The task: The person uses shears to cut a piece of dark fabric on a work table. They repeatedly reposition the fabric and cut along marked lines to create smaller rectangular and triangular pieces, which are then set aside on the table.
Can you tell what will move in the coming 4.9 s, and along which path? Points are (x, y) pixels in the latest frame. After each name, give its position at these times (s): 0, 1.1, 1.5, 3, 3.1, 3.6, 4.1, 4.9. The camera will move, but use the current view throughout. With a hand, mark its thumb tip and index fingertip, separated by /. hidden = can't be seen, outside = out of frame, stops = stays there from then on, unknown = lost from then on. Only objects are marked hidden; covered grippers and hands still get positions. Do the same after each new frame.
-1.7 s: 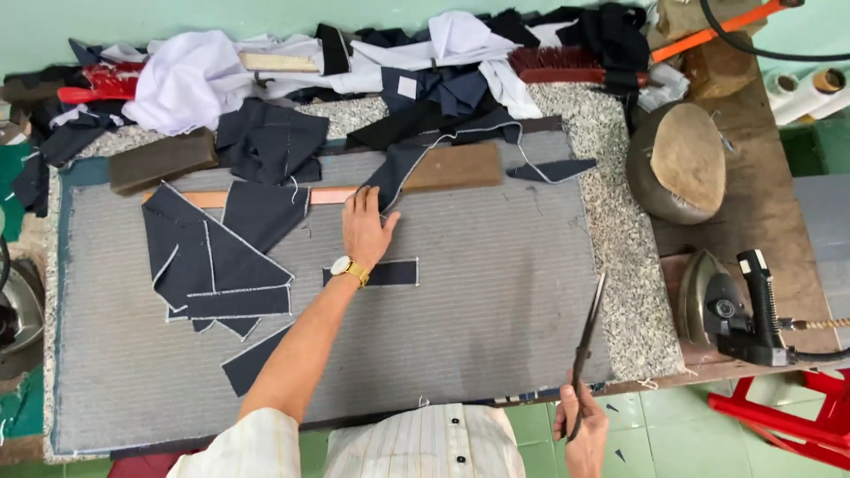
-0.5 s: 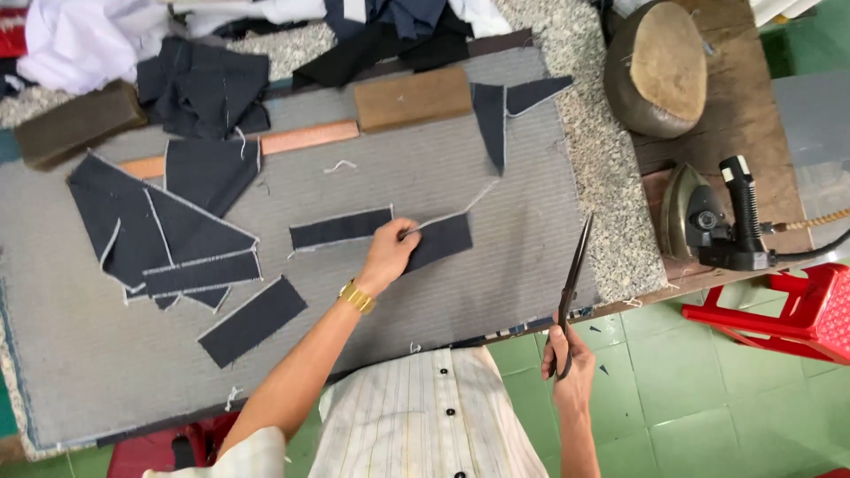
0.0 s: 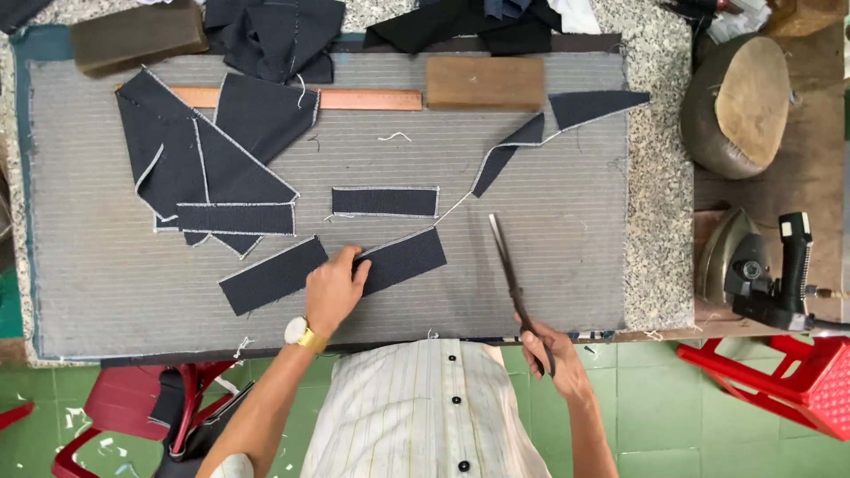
large dark metal shears: (515, 292) (495, 296) (490, 282) (534, 306) (537, 306) (573, 320) (621, 327) (609, 329)
narrow dark fabric strip: (385, 202) (385, 202) (385, 202) (385, 202) (385, 202) (385, 202) (377, 200) (292, 166)
dark rectangular fabric piece: (401, 260) (398, 259) (395, 259) (403, 257) (403, 257) (403, 257) (378, 261) (301, 228)
dark tapered fabric piece: (505, 150) (505, 150) (505, 150) (505, 150) (505, 150) (505, 150) (505, 150) (521, 134)
left hand: (369, 264)/(361, 253) (395, 283)/(396, 272) (393, 285)/(396, 272) (366, 221)/(362, 222) (413, 219)/(408, 223) (488, 248)/(486, 248) (461, 260)/(457, 217) (519, 157)/(512, 130)
right hand: (526, 333)/(516, 313) (513, 328)/(506, 327) (501, 320)/(507, 306) (542, 343)/(535, 325) (544, 344)/(537, 325) (579, 362)/(569, 340) (618, 365)/(605, 345) (607, 369)/(600, 345)

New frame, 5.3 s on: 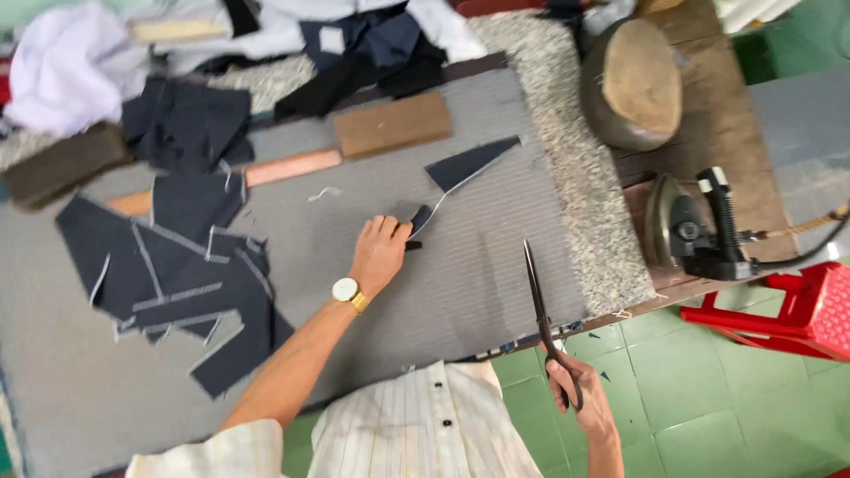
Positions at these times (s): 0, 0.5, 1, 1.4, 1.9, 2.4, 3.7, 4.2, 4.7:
large dark metal shears: (545, 323) (451, 329) (425, 314) (427, 339) (416, 340) (509, 337) (590, 352) (626, 363) (633, 341)
dark tapered fabric piece: (416, 223) (341, 287) (342, 288) (343, 287) (345, 285) hidden (272, 288) stops
dark tapered fabric piece: (467, 165) (411, 231) stops
left hand: (394, 235)/(406, 228) (326, 318)/(343, 295) (337, 322)/(348, 301) (337, 321)/(349, 300) (339, 321)/(351, 300) (277, 274)/(267, 239) (470, 330)/(472, 305) (536, 267)/(534, 238) (540, 372)/(543, 373)
right hand: (550, 364)/(540, 345) (474, 364)/(463, 345) (444, 348)/(453, 331) (451, 367)/(452, 360) (434, 377)/(439, 360) (521, 376)/(518, 354) (592, 390)/(579, 374) (621, 402)/(606, 384) (630, 377)/(616, 361)

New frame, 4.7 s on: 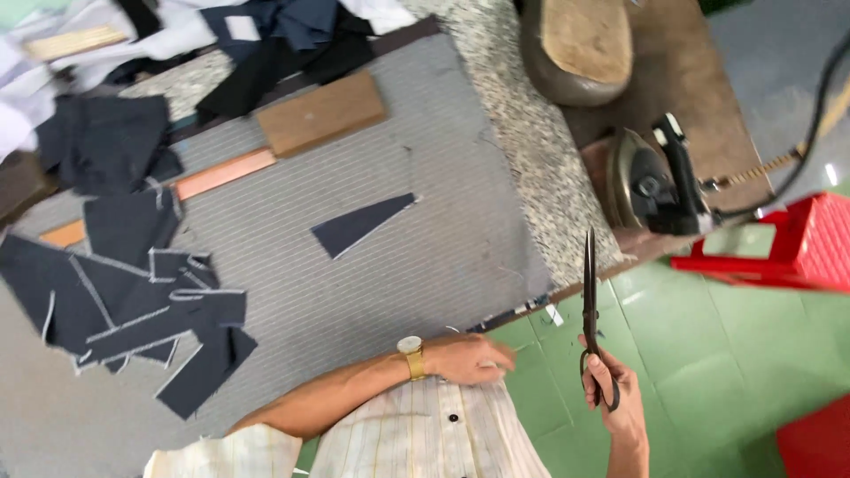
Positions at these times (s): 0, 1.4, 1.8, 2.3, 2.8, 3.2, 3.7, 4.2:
large dark metal shears: (590, 319) (440, 168) (417, 178) (409, 154) (414, 127) stops
dark tapered fabric piece: (216, 308) hidden hidden hidden (221, 259) (230, 250) stops
dark tapered fabric piece: (359, 224) (234, 330) (247, 314) (51, 308) (241, 283) stops
dark rectangular fabric piece: (202, 377) (202, 377) (241, 347) (67, 332) (209, 314) hidden hidden hidden
left hand: (500, 359)/(507, 358) (205, 360)/(166, 351) (192, 353)/(187, 340) outside (141, 299)/(145, 288) (159, 207)/(153, 220) (327, 321)/(335, 313) (277, 296)/(258, 270)
right hand: (591, 354)/(580, 337) (449, 210)/(463, 202) (430, 223)/(440, 191) (421, 212)/(423, 186) (415, 222)/(409, 203) (447, 280)/(445, 265) (480, 257)/(475, 243) (387, 288)/(374, 278)

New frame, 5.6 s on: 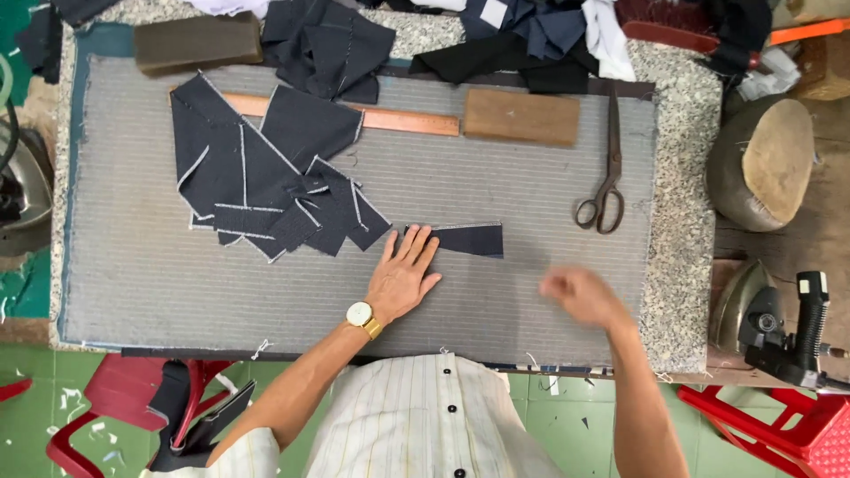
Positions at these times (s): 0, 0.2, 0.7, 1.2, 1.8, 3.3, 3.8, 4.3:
dark tapered fabric piece: (368, 219) (368, 219) (368, 219) (368, 219) (371, 221) (552, 265) stops
dark rectangular fabric piece: hidden hidden hidden hidden hidden (386, 240) (383, 234) (528, 209)
left hand: (443, 275)/(438, 239) (444, 278)/(434, 240) (459, 282)/(446, 242) (373, 241)/(358, 219) (364, 214)/(362, 214) (414, 279)/(405, 259) (396, 251)/(395, 252) (503, 193)/(505, 202)
right hand: (541, 280)/(544, 292) (527, 305)/(532, 305) (468, 269)/(496, 236) (547, 228)/(583, 206) (561, 271)/(573, 253) (555, 295)/(573, 277) (537, 295)/(548, 279) (551, 311)/(561, 296)

